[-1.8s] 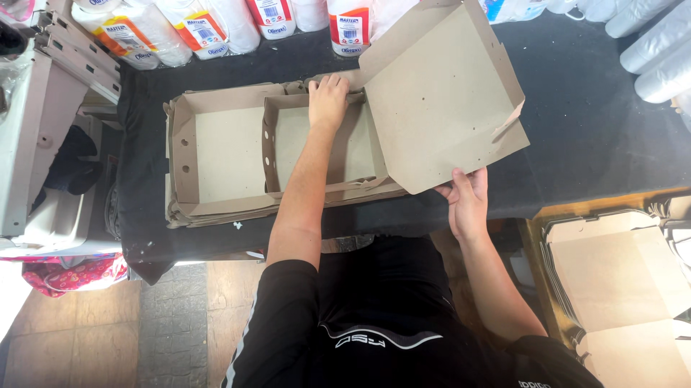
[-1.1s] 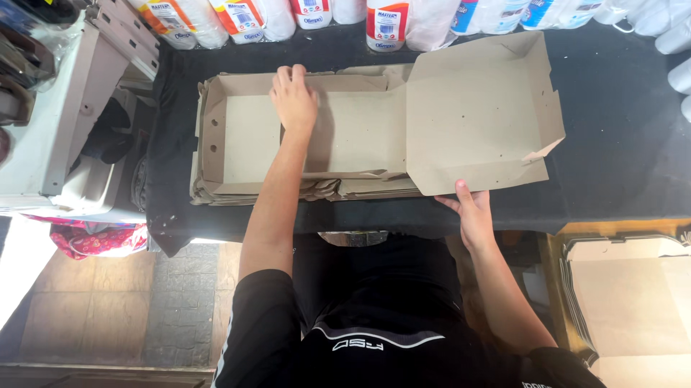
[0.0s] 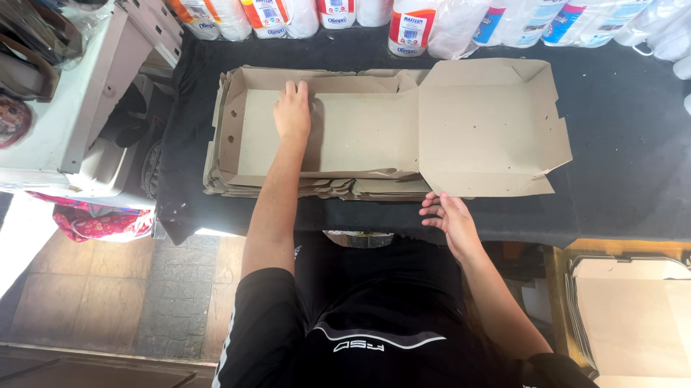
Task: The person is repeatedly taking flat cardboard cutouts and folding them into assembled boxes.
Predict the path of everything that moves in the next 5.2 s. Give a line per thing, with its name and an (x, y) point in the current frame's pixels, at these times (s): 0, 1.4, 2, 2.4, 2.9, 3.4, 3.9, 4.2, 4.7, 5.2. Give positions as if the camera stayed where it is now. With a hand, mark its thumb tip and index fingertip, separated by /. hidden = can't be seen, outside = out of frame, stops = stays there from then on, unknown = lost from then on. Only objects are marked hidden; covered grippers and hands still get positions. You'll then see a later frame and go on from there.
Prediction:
open brown cardboard clamshell box: (423, 129) (422, 131) (421, 132) (421, 132) (422, 133) (403, 131) (377, 129) (372, 130) (374, 129) (368, 130)
left hand: (300, 99)/(301, 93) (292, 154)/(292, 147) (288, 153)/(287, 145) (291, 153)/(289, 146) (303, 151)/(292, 143) (273, 154)/(272, 143) (240, 155)/(243, 153) (241, 159)/(240, 149) (234, 154)/(238, 150) (233, 161)/(239, 152)
right hand: (444, 194)/(428, 197) (394, 205)/(387, 202) (393, 204)/(388, 198) (381, 196)/(382, 169) (376, 191)/(374, 179) (369, 198)/(367, 187) (348, 202)/(343, 188) (346, 200)/(341, 187) (347, 203)/(343, 186) (349, 205)/(346, 184)

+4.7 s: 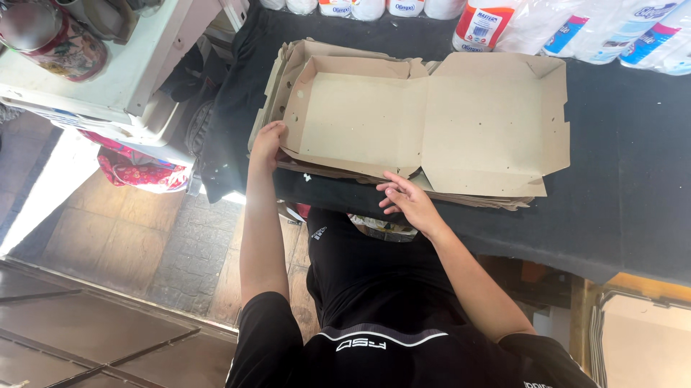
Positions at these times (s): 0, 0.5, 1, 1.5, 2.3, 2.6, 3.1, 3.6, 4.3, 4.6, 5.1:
open brown cardboard clamshell box: (423, 123) (417, 123) (416, 121) (415, 120) (405, 122) (405, 123) (404, 124) (406, 125) (400, 126) stops
left hand: (281, 124)/(285, 121) (279, 131)/(286, 124) (270, 113)/(266, 102) (356, 175)/(361, 165) (345, 168)/(346, 166) (352, 160)/(347, 162) (380, 138)/(368, 107) stops
right hand: (387, 191)/(384, 174) (389, 194)/(388, 172) (412, 191)/(413, 167) (469, 186)/(469, 175) (446, 198)/(442, 185) (440, 194)/(439, 181) (410, 159)/(412, 135) (408, 136)/(410, 121) (389, 122)/(392, 121) (388, 121)/(395, 88) (387, 113)/(394, 97)

